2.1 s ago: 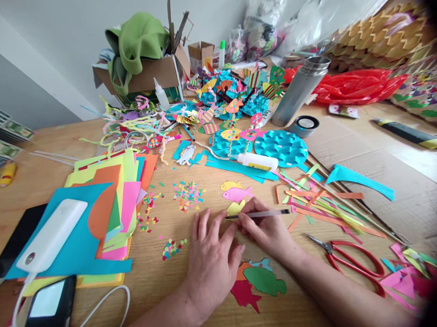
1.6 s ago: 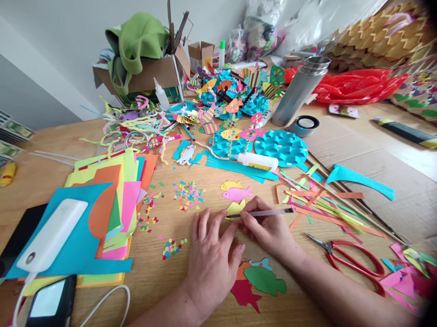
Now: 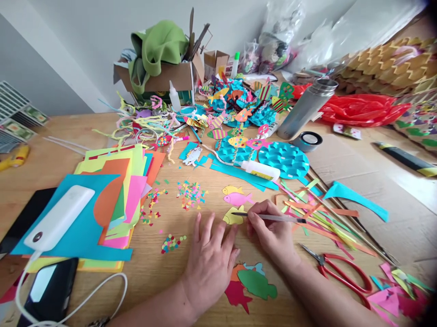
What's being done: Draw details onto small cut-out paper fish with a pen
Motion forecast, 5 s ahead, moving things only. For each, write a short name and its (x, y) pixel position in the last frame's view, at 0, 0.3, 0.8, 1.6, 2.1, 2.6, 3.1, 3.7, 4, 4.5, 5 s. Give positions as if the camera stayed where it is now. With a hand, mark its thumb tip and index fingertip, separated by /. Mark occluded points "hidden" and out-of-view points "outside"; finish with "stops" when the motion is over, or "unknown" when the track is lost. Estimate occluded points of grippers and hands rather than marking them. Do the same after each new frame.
translucent pen with black tip: (269, 217) (267, 216) (270, 220) (260, 217) stops
right hand: (248, 209)/(253, 219) (246, 211)/(251, 219) (248, 212)/(253, 221) (241, 212)/(247, 222) stops

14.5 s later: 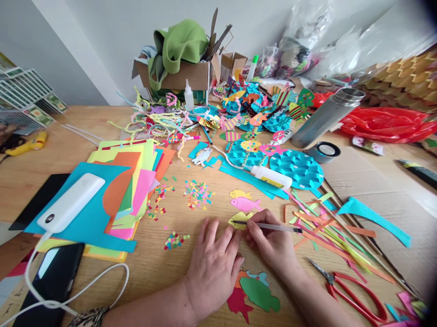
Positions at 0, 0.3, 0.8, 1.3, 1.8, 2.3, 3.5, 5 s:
translucent pen with black tip: (268, 226) (268, 226) (267, 226) (268, 226) (280, 229) (288, 235) (284, 235) (271, 231)
pale yellow paper fish: (240, 220) (240, 220) (240, 220) (240, 220) (239, 221) (240, 222) (244, 222) (247, 215)
right hand: (247, 218)/(252, 228) (247, 218)/(252, 228) (247, 219)/(252, 229) (246, 219)/(252, 229) (258, 219)/(261, 229) (268, 222)/(269, 227) (269, 221)/(260, 215) (263, 219)/(257, 223)

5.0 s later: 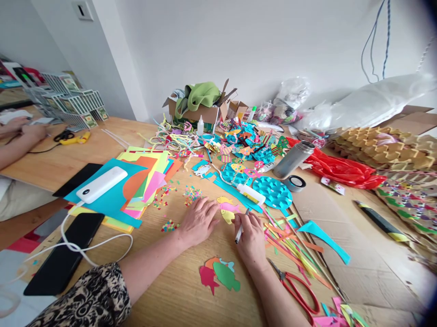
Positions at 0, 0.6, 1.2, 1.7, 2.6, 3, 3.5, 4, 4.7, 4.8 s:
translucent pen with black tip: (242, 228) (250, 225) (250, 227) (252, 227) (242, 225) (244, 226) (249, 222) (246, 223) (234, 225) (241, 226)
green paper fish: (226, 276) (226, 276) (227, 278) (228, 284) (215, 226) (215, 226) (216, 229) (220, 226) (218, 222) (219, 222)
left hand: (218, 221)/(222, 206) (216, 228)/(221, 219) (222, 277)/(224, 268) (219, 275)/(222, 276) (209, 226)/(211, 224) (207, 226)/(211, 224) (206, 227)/(211, 225) (211, 225)/(215, 222) (208, 241)/(222, 236) (210, 243)/(224, 235)
right hand: (237, 218)/(233, 221) (243, 216)/(238, 217) (243, 216)/(237, 219) (245, 216)/(240, 218) (234, 217)/(230, 220) (236, 217)/(233, 220) (240, 215)/(237, 213) (238, 216)/(234, 211) (229, 221)/(222, 214) (233, 220)/(227, 209)

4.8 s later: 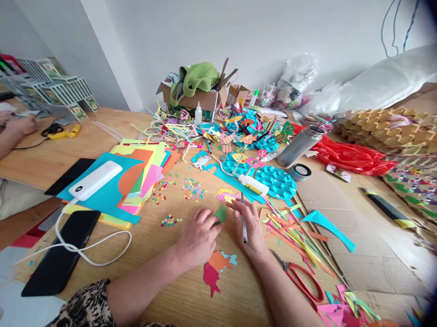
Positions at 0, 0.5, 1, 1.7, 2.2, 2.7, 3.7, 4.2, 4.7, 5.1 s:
translucent pen with black tip: (244, 219) (243, 213) stops
left hand: (212, 236)/(226, 228) (215, 239)/(226, 224) (220, 236)/(224, 223) (222, 240)/(223, 225) (222, 241)/(223, 226) (223, 245)/(226, 228) stops
right hand: (236, 212)/(229, 202) (233, 205)/(233, 209) (238, 206)/(238, 211) stops

